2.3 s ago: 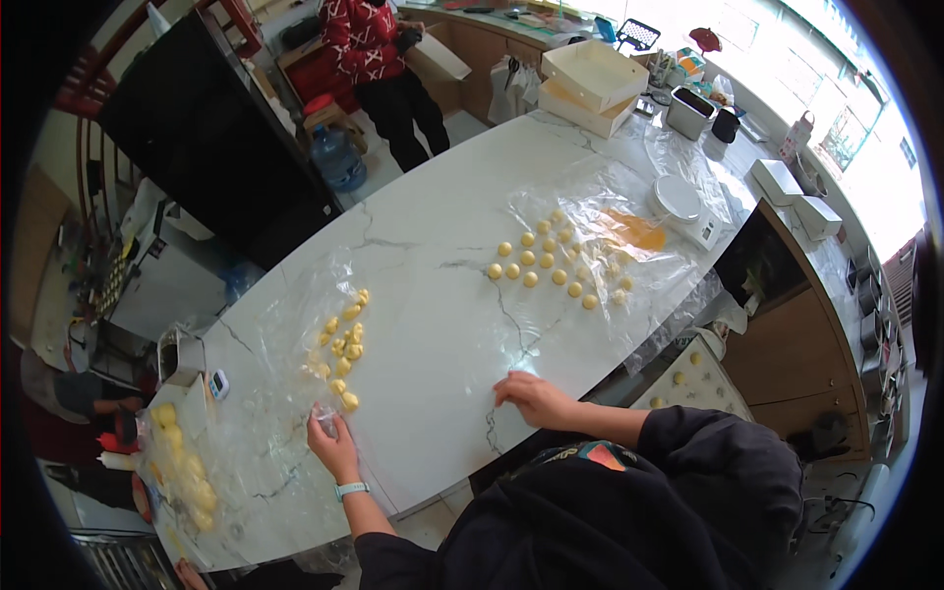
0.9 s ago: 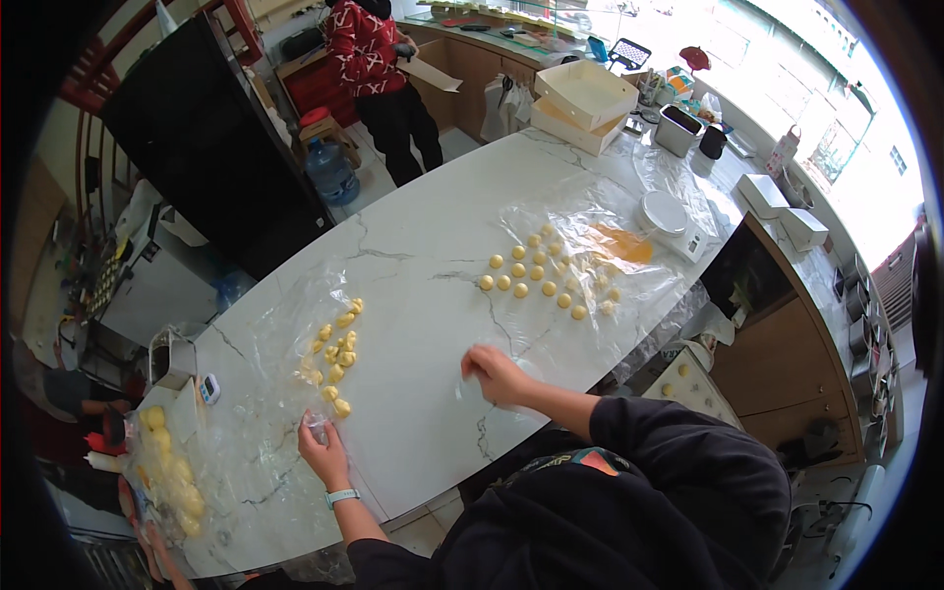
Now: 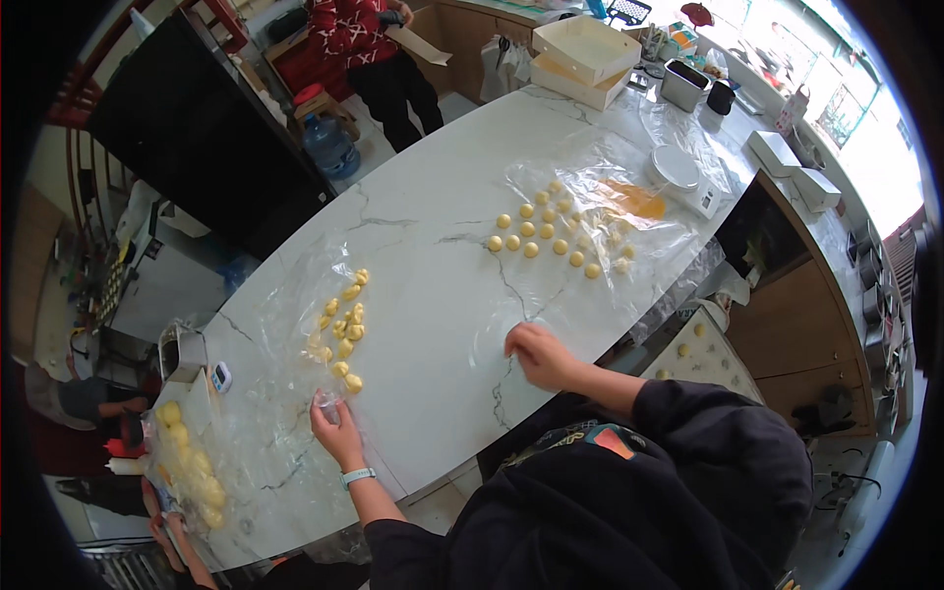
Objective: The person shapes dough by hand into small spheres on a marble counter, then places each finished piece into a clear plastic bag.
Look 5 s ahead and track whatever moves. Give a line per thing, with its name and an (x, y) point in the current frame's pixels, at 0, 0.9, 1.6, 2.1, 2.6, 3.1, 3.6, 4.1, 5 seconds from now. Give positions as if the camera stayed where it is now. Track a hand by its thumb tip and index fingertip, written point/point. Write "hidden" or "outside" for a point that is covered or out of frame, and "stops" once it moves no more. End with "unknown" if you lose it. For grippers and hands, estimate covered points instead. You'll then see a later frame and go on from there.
yellow dough ball: hidden (524, 335) (546, 258) stops
yellow dough ball: (361, 277) (361, 277) (361, 277) (368, 279) (521, 332) hidden hidden hidden hidden
right hand: (522, 353)/(509, 349) (529, 344)/(536, 299) (500, 325)/(492, 297) (374, 279)/(363, 274) (516, 342)/(517, 323) (491, 346)/(477, 346) (492, 364)/(471, 367) (507, 350)/(492, 347) (502, 314)/(488, 311)

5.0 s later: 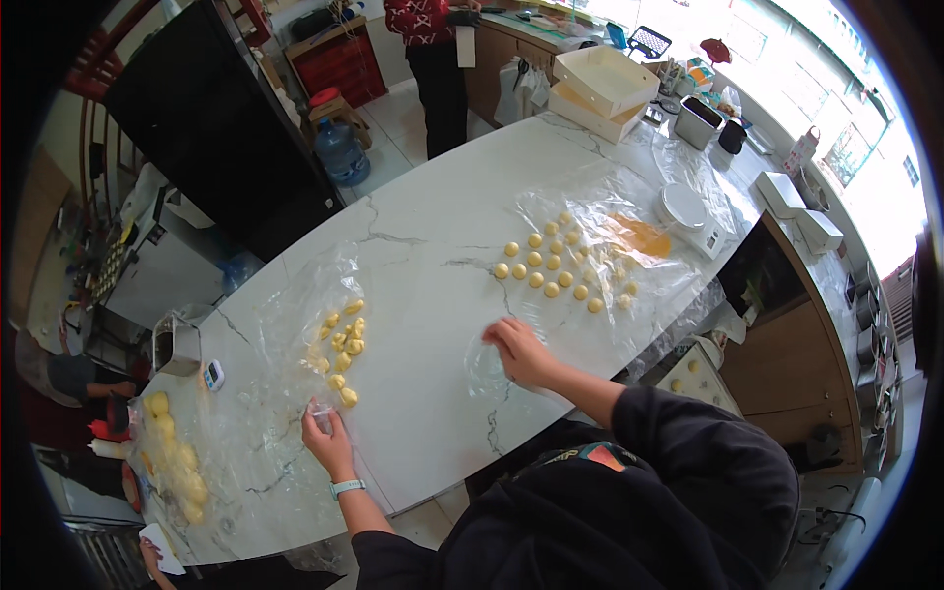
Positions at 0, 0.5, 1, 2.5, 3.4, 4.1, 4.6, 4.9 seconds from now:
yellow dough ball: hidden hidden (502, 360) (565, 305) stops
yellow dough ball: (354, 307) (354, 307) (354, 307) (373, 302) hidden hidden hidden hidden
right hand: (502, 341)/(488, 337) (480, 353)/(474, 351) (496, 376)/(491, 356) (379, 305)/(370, 290) (506, 382)/(492, 383) (511, 363)/(497, 365) (494, 362)/(479, 360) (504, 358)/(489, 355)

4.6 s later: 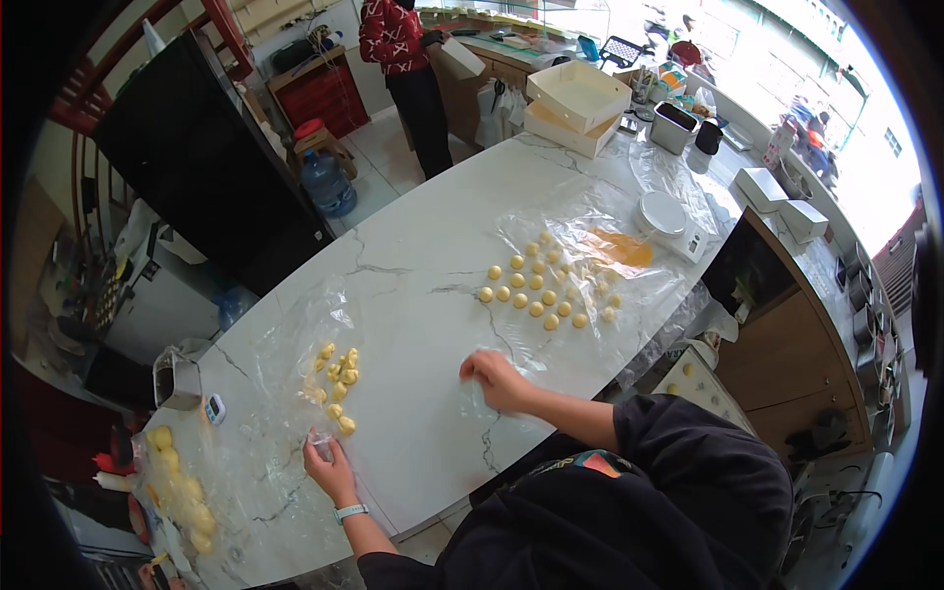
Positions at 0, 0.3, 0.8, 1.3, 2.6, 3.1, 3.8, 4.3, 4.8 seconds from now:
yellow dough ball: (351, 355) (351, 355) (351, 355) (351, 355) (351, 355) (351, 355) (345, 365) (466, 403) hidden
right hand: (485, 384)/(470, 383) (494, 379)/(479, 377) (485, 385)/(471, 386) (495, 387)/(484, 388) (560, 347)/(568, 310) (559, 365)/(569, 322) (364, 367)/(346, 356) (463, 391)/(461, 380) (497, 393)/(483, 395)

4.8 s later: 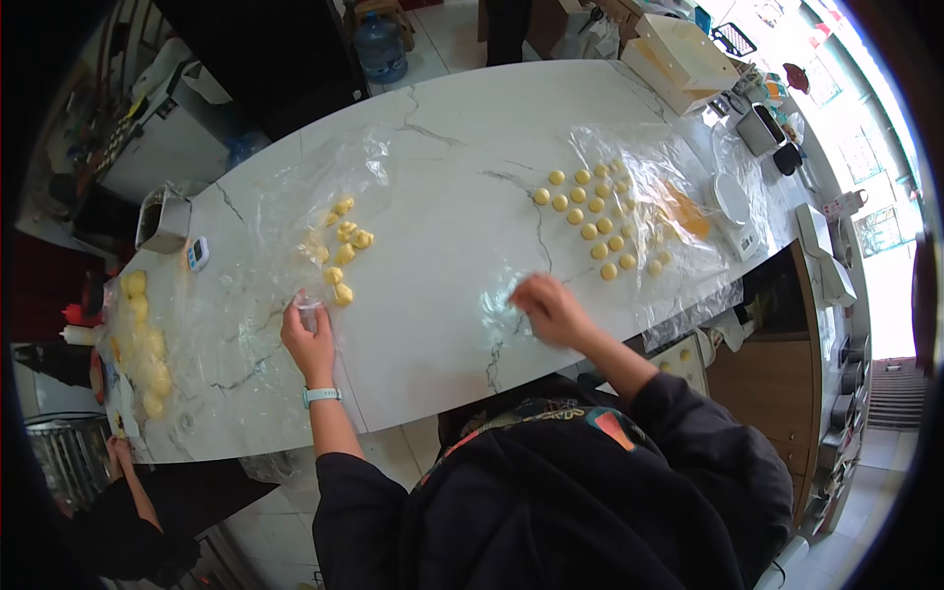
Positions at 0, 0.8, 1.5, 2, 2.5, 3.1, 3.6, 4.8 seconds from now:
right hand: (521, 304)/(506, 300) (515, 276)/(508, 273) (523, 295)/(512, 291) (508, 277)/(495, 270) (498, 297)/(493, 282) (527, 214)/(532, 180) (388, 247)/(374, 222) (495, 293)/(479, 288)

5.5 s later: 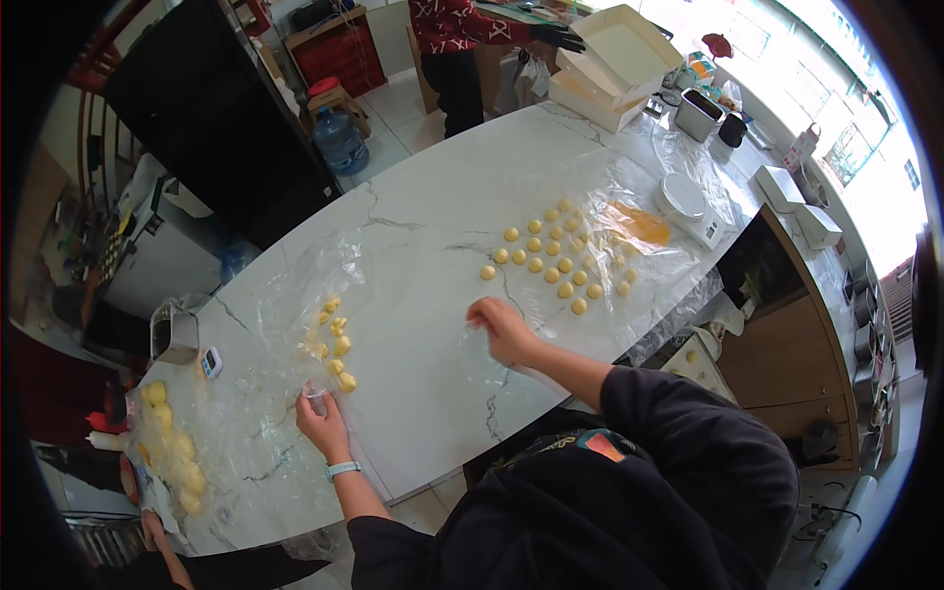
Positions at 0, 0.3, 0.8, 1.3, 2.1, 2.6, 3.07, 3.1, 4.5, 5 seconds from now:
yellow dough ball: hidden hidden hidden hidden (494, 345) (500, 290) (504, 278) stops
right hand: (491, 328)/(477, 323) (502, 336)/(488, 335) (488, 325)/(476, 322) (482, 349)/(472, 347) (502, 353)/(491, 318) (504, 312)/(495, 289) (348, 333)/(336, 329) (348, 332)/(338, 328) (466, 363)/(456, 364) (479, 371)/(465, 369)

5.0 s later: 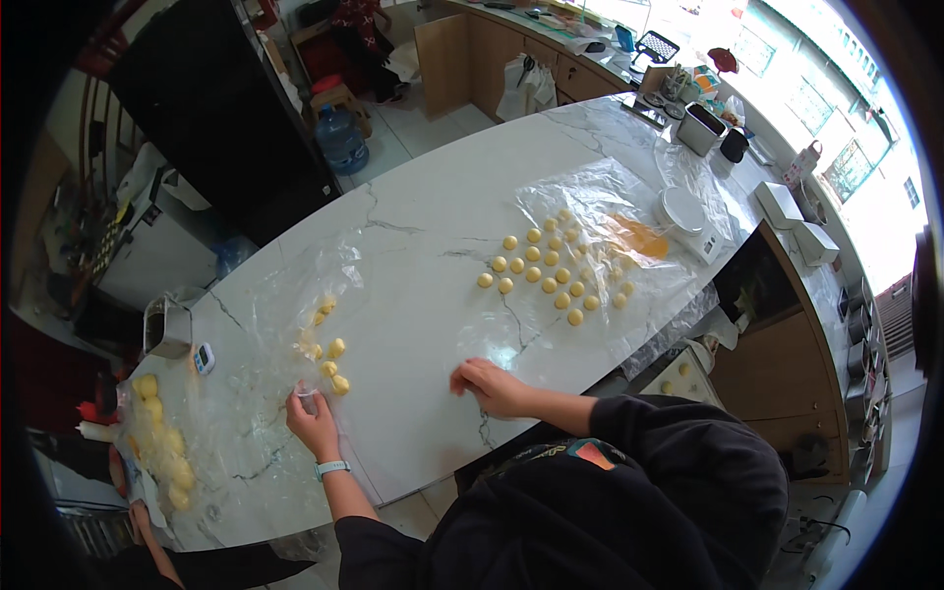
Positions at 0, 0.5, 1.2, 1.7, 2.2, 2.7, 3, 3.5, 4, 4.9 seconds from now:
yellow dough ball: hidden hidden hidden hidden hidden (505, 332) (528, 288) stops
yellow dough ball: (339, 383) (339, 383) (339, 383) (339, 383) (339, 383) (339, 383) (339, 383) (342, 383) (485, 372) hidden
right hand: (477, 376)/(463, 373) (492, 361)/(479, 358) (490, 368)/(476, 363) (498, 351)/(486, 346) (488, 344)/(479, 338) (507, 340)/(506, 301) (526, 298)/(528, 262) (363, 389)/(352, 378) (484, 375)/(485, 363) (495, 366)/(481, 366)

